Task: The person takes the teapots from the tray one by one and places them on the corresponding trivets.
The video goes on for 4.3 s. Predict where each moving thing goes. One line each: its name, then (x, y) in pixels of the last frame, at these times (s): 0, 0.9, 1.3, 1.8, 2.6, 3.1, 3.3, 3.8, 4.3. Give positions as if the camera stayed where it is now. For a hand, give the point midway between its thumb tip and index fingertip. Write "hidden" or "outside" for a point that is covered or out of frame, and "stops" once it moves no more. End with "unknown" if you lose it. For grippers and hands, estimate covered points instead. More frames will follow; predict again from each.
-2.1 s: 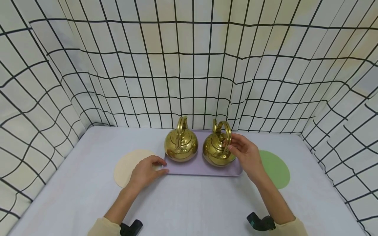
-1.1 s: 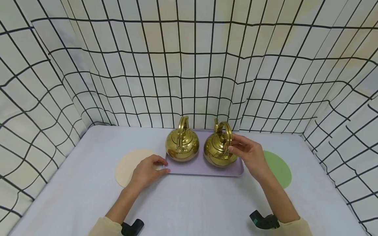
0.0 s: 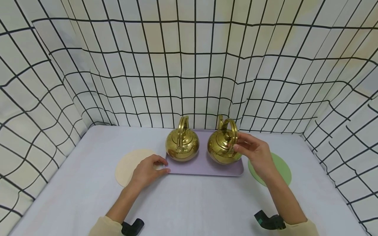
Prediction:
gold metal teapot: (224, 145) (230, 144) (232, 145) (236, 146) (243, 147) (247, 148) (249, 149) (255, 150) (259, 151)
right hand: (226, 140) (233, 140) (235, 141) (239, 140) (247, 141) (252, 143) (254, 143) (260, 145) (264, 145)

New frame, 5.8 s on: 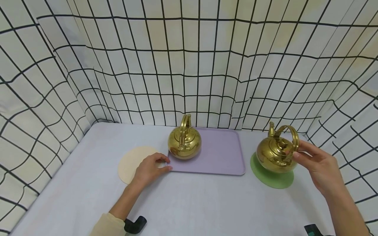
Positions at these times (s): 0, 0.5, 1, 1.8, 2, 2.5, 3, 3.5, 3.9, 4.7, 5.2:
right hand: (283, 147) (284, 151) (286, 152) (286, 154) (288, 152) (291, 142) (282, 140) (270, 142) (259, 144) (246, 146) (237, 149)

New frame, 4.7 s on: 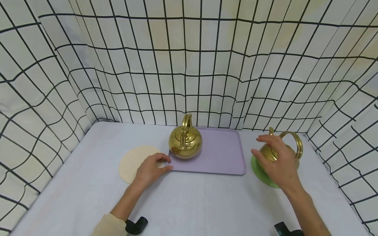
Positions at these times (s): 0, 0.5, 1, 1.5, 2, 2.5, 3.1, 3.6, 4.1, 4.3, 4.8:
right hand: (247, 146) (238, 149) (231, 152) (223, 160) (220, 163) (219, 168) stops

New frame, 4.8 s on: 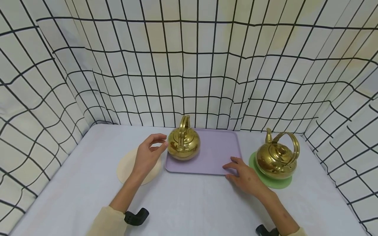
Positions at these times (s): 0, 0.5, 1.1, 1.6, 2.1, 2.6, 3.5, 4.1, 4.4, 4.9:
gold metal teapot: (184, 142) (184, 142) (184, 142) (184, 142) (184, 142) (184, 142) (181, 144) (175, 143) (171, 143) (166, 144)
left hand: (160, 139) (164, 136) (169, 134) (172, 133) (175, 132) (175, 133) (171, 133) (163, 132) (158, 132) (152, 132)

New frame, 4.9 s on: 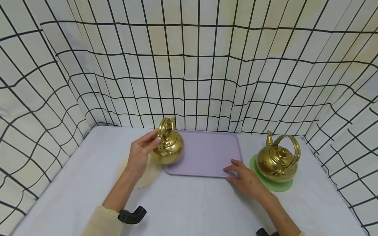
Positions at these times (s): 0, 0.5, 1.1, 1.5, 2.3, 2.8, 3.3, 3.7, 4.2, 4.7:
gold metal teapot: (167, 146) (163, 146) (156, 147) (152, 148) (148, 150) (145, 153) (141, 156) (139, 157) stops
left hand: (153, 133) (149, 134) (141, 135) (136, 136) (130, 138) (127, 140) (123, 142) (119, 144) (118, 146) (117, 148)

